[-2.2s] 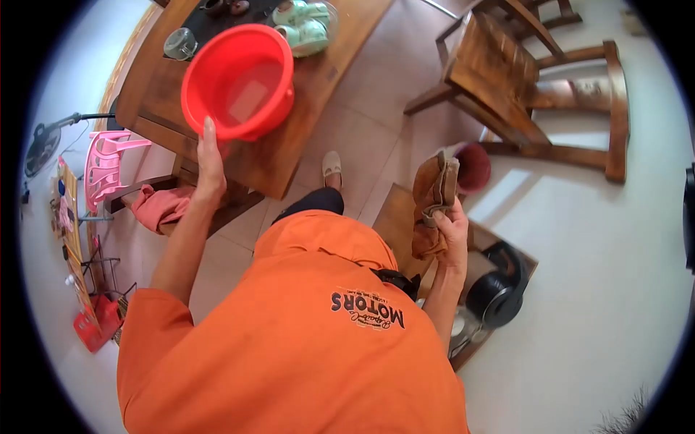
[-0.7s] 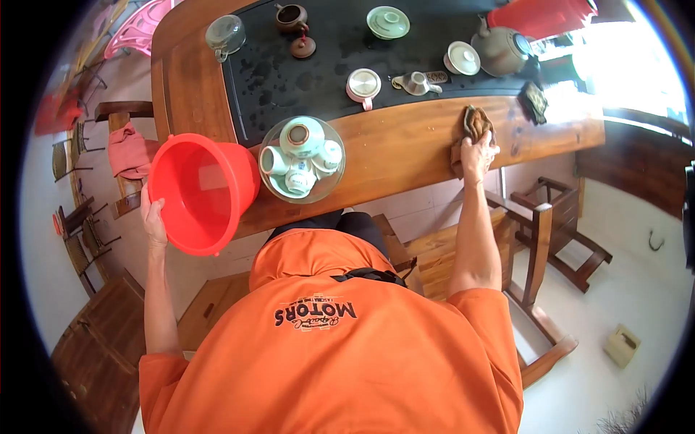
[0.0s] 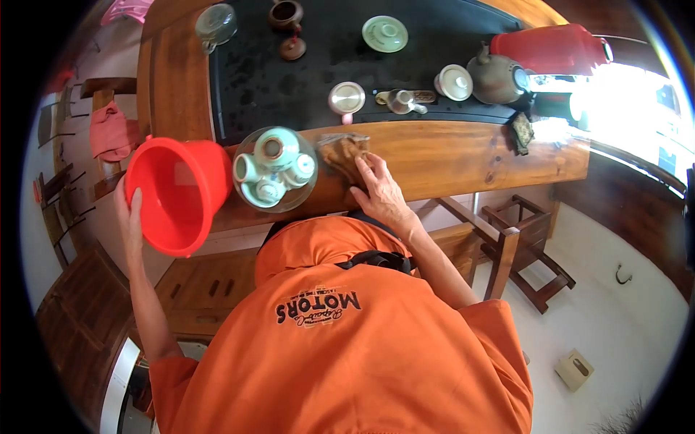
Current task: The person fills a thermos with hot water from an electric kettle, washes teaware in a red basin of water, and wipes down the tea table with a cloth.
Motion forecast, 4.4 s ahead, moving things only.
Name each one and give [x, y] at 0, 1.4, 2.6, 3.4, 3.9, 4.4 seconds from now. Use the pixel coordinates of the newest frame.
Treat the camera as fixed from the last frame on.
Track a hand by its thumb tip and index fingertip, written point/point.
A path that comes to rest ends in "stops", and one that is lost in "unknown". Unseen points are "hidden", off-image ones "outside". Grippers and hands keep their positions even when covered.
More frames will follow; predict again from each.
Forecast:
brown cloth: [343, 157] [357, 162] stops
steel electric kettle: [496, 79] [511, 78] [558, 140] [529, 127] stops
white gaiwan lid: [456, 81] [456, 81] [458, 79] [425, 101] [435, 104] [441, 99]
left hand: [134, 190]/[127, 175] [445, 198]/[438, 192] [467, 84]/[459, 74] [433, 102]/[422, 100] [441, 108]/[430, 105] [450, 101]/[441, 100]
right hand: [355, 191]/[360, 159] [545, 87]/[526, 91] [593, 154]/[579, 153] [565, 130]/[555, 134] [573, 135]/[557, 138] [574, 134]/[558, 136]

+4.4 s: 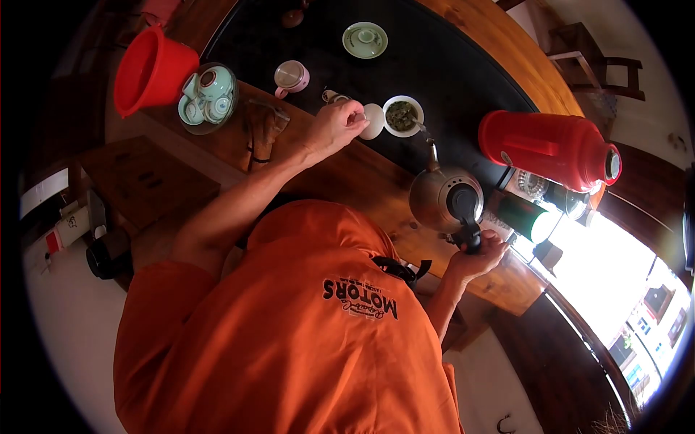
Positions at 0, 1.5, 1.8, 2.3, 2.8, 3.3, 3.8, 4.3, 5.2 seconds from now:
steel electric kettle: [445, 200] [467, 156] [452, 121] [428, 99] [425, 112] [421, 111] [422, 115] [422, 115] [434, 137]
white gaiwan lid: [371, 120] [400, 117] stops
pale green gaiwan lid: [365, 39] [373, 36] [374, 40] [319, 19] [305, 29] [300, 32] [302, 31] [308, 31] [357, 22]
left hand: [367, 121]/[361, 117] [376, 42]/[372, 29] [367, 42]/[364, 32] [310, 11]/[305, 16] [297, 24]/[294, 29] [295, 30]/[289, 32] [304, 32]/[294, 30] [311, 35]/[301, 29] [357, 35]/[356, 22]
right hand: [509, 246]/[488, 236] [555, 231]/[523, 210] [550, 181]/[515, 162] [535, 143]/[498, 127] [525, 159]/[489, 147] [521, 159]/[485, 145] [520, 165]/[486, 151] [515, 165]/[483, 155] [528, 227]/[495, 205]

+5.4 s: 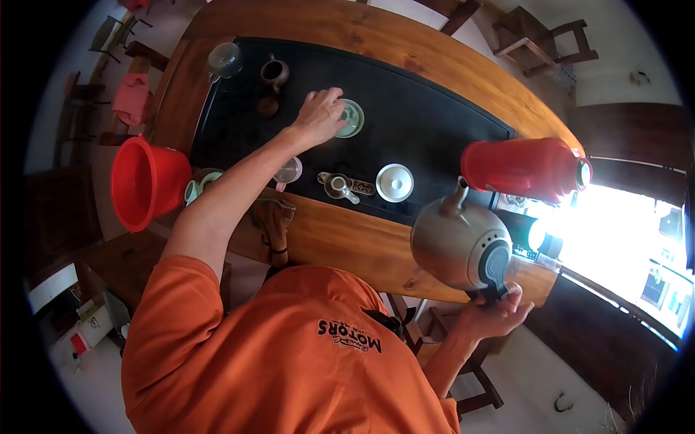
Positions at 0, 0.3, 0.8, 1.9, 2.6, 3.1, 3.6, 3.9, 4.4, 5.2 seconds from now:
steel electric kettle: [459, 244] [494, 281] [558, 285] [579, 246] [579, 248] [582, 247] [585, 249] [582, 245] [587, 251] [590, 253]
metal-capped thermos stopper: [584, 174] [584, 174] [584, 174] [504, 195] [502, 246] [484, 251] [492, 252] [483, 254] [475, 260] [474, 262]
left hand: [343, 122]/[341, 109] [347, 124]/[342, 105] [577, 190]/[583, 155] [505, 204]/[488, 189] [495, 251]/[501, 237] [479, 256]/[480, 242] [488, 259]/[486, 246] [478, 257]/[479, 246] [470, 267]/[469, 252] [470, 272]/[466, 255]
right hand: [536, 303]/[509, 293] [549, 341]/[528, 329] [589, 346]/[580, 326] [621, 293]/[610, 278] [625, 291]/[614, 277] [627, 290]/[617, 277] [629, 288]/[619, 276] [613, 275]/[616, 272] [628, 283]/[622, 275] [635, 284]/[627, 273]

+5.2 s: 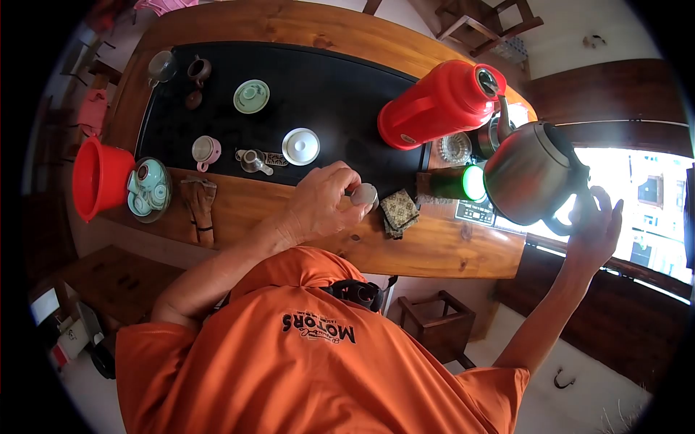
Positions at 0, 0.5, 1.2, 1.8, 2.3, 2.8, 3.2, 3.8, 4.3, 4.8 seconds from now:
steel electric kettle: [532, 174] [534, 173] [536, 171] [538, 170] [541, 169] [545, 168] [548, 167] [548, 165] stops
metal-capped thermos stopper: [365, 195] [359, 198] [344, 208] [360, 201] [359, 205] [354, 210] [353, 212] [352, 214] [341, 213] [332, 210]
left hand: [362, 207]/[354, 189] [355, 210]/[350, 191] [345, 217]/[335, 202] [360, 211]/[350, 195] [360, 216]/[350, 199] [355, 219]/[346, 203] [354, 220]/[344, 205] [349, 222]/[344, 206] [342, 223]/[332, 208] [331, 219]/[323, 204]
right hand: [608, 197]/[592, 187] [615, 195]/[596, 182] [595, 187]/[593, 178] [597, 183]/[594, 173] [597, 178]/[599, 166] [602, 177]/[597, 164] [602, 171]/[601, 158] [605, 169]/[604, 155] [606, 165]/[604, 151] [610, 157]/[604, 148]

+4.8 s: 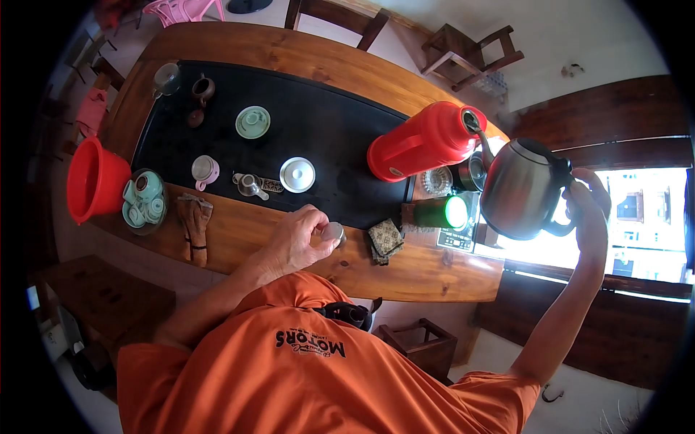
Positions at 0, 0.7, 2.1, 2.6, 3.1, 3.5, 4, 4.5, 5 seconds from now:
steel electric kettle: [525, 189] [526, 188] [529, 186] [531, 183] [534, 180] [534, 177] [536, 176] [537, 173] [538, 170]
metal-capped thermos stopper: [332, 233] [330, 236] [394, 214] [438, 151] [423, 161] [414, 169] [405, 177] [404, 183] [399, 189]
left hand: [332, 241]/[325, 227] [328, 242]/[322, 230] [388, 223]/[384, 206] [438, 161]/[425, 141] [422, 170]/[410, 154] [414, 178]/[402, 162] [406, 187]/[394, 171] [403, 191]/[394, 177] [398, 198]/[390, 185]
right hand: [575, 180]/[571, 173] [575, 176]/[572, 168] [576, 169]/[572, 161] [578, 163]/[573, 156] [577, 155]/[575, 145] [576, 149]/[574, 140] [577, 144]/[575, 136] [578, 137]/[573, 134] [575, 136]/[572, 134]

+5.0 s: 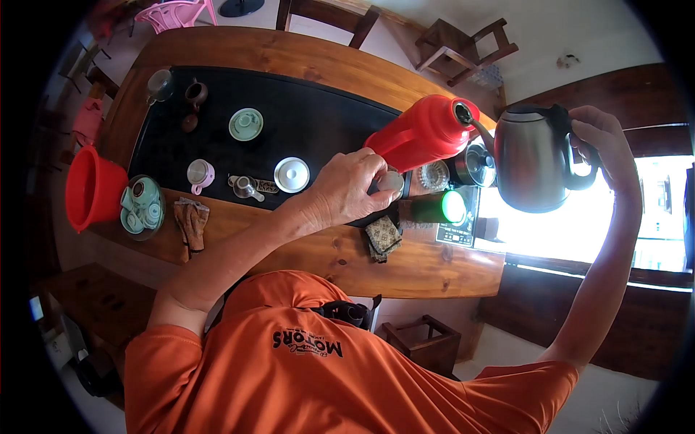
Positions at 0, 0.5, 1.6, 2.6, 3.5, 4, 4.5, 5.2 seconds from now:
steel electric kettle: [533, 158] [533, 153] [536, 149] [536, 147] [541, 148] [539, 154] [535, 186] [448, 264]
metal-capped thermos stopper: [390, 183] [385, 189] [381, 200] [380, 204] [380, 204] [381, 206] [386, 207] [387, 179]
left hand: [390, 193]/[381, 180] [385, 198]/[374, 187] [379, 209]/[371, 195] [378, 212]/[370, 199] [380, 213]/[371, 199] [379, 214]/[371, 201] [384, 214]/[377, 203] [386, 185]/[380, 174]
right hand: [569, 121]/[566, 120] [567, 114]/[563, 114] [566, 109]/[561, 111] [560, 106]/[558, 108] [564, 104]/[560, 102] [568, 117]/[562, 113] [588, 214]/[579, 203] [476, 294]/[466, 289]

